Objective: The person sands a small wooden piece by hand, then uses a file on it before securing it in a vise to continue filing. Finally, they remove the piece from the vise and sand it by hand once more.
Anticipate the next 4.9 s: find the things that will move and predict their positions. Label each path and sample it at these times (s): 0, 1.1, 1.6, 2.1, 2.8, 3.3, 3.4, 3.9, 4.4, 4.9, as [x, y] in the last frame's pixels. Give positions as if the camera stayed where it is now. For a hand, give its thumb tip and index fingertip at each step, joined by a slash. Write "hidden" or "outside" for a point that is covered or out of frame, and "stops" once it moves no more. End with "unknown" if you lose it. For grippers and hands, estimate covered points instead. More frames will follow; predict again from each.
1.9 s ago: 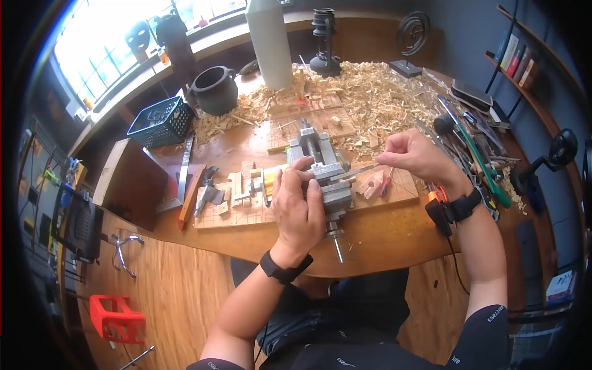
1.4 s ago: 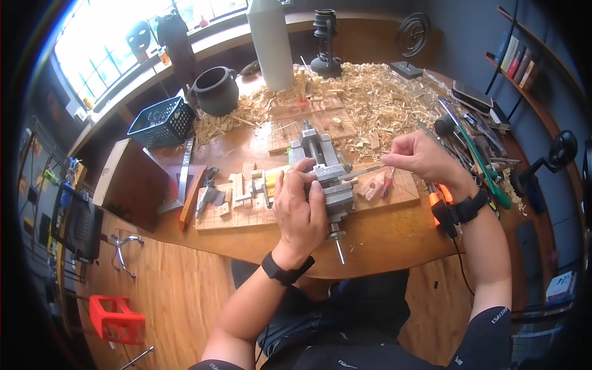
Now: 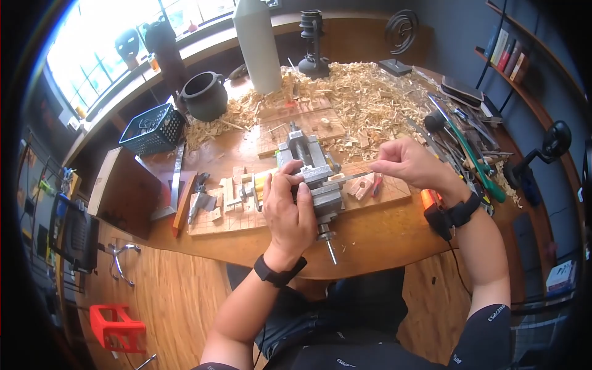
red-handled flat needle file: [361, 174] [362, 171] [359, 168] [361, 170] [358, 170] [359, 170] [357, 174] [354, 168] [359, 167] [381, 137]
right hand: [374, 165]/[388, 173] [371, 162]/[386, 171] [369, 163]/[383, 169] [369, 164]/[383, 172] [369, 161]/[384, 168] [367, 165]/[381, 172] [367, 167]/[381, 173] [363, 159]/[376, 163] [371, 161]/[389, 166] [402, 135]/[396, 135]

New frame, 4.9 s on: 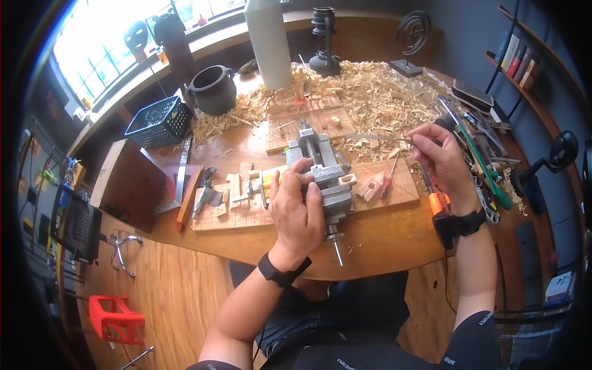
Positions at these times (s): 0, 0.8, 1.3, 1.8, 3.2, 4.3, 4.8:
red-handled flat needle file: [393, 139] [377, 168] [374, 166] [381, 170] [400, 177] [383, 174] [373, 178]
right hand: [414, 137]/[408, 137] [395, 156]/[384, 153] [392, 154]/[382, 152] [397, 159]/[386, 159] [421, 153]/[417, 167] [407, 153]/[401, 166] [397, 155]/[390, 170]

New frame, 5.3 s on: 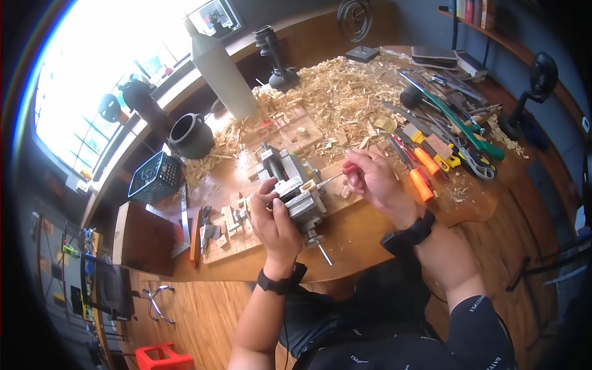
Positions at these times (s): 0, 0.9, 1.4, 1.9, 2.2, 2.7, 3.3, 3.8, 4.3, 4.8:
red-handled flat needle file: [335, 178] [344, 174] [338, 175] [336, 177] [337, 175] [351, 172] [296, 163] [284, 157] stops
right hand: [352, 149]/[349, 165] [361, 149]/[357, 164] [351, 149]/[349, 165] [353, 150]/[352, 166] [354, 148]/[351, 165] [364, 139]/[362, 156] [276, 172]/[298, 164] [268, 167]/[288, 163] [271, 160]/[287, 158] [276, 159]/[290, 158]

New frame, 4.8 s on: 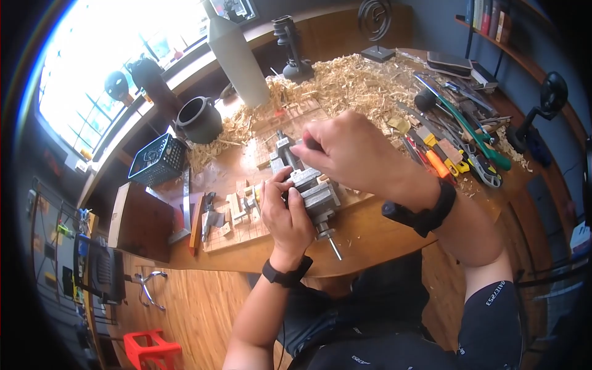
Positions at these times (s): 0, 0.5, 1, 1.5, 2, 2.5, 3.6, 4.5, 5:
red-handled flat needle file: [312, 142] [320, 132] [318, 141] [317, 145] [324, 134] [314, 128] [306, 136] [309, 138] [316, 136]
right hand: [301, 146]/[313, 146] [303, 142]/[316, 140] [302, 147]/[319, 143] [300, 150]/[316, 146] [308, 139]/[324, 140] [297, 128]/[316, 130] [291, 142]/[309, 144] [298, 141]/[315, 146] [303, 138]/[319, 142]

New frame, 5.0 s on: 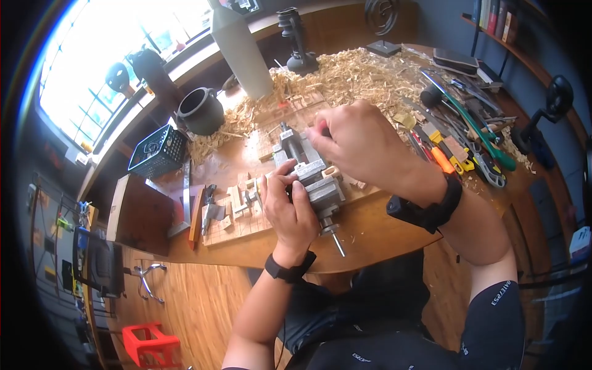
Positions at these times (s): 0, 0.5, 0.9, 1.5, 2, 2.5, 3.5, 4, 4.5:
red-handled flat needle file: [323, 129] [342, 134] [323, 128] [311, 146] [314, 146] [314, 149] [330, 143] [366, 152] [364, 155]
right hand: [309, 129]/[325, 134] [323, 93]/[347, 111] [306, 132]/[317, 135] [298, 126]/[309, 125] [300, 125]/[310, 123] [299, 123]/[313, 126] [325, 113]/[339, 116] [382, 137]/[382, 144] [381, 140]/[381, 149]

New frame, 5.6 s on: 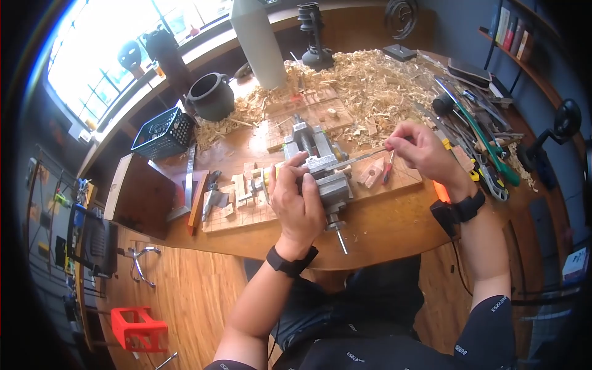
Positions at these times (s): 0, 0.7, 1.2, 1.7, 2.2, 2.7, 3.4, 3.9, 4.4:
red-handled flat needle file: [373, 152] [374, 134] [336, 145] [339, 157] hidden hidden [366, 146] [359, 153] hidden
right hand: [392, 141]/[391, 147] [389, 115]/[393, 115] [343, 123]/[339, 120] [343, 130]/[333, 123] [335, 143]/[327, 135] [348, 142]/[340, 136] [370, 136]/[363, 124] [359, 140]/[354, 128] [359, 135]/[352, 131]

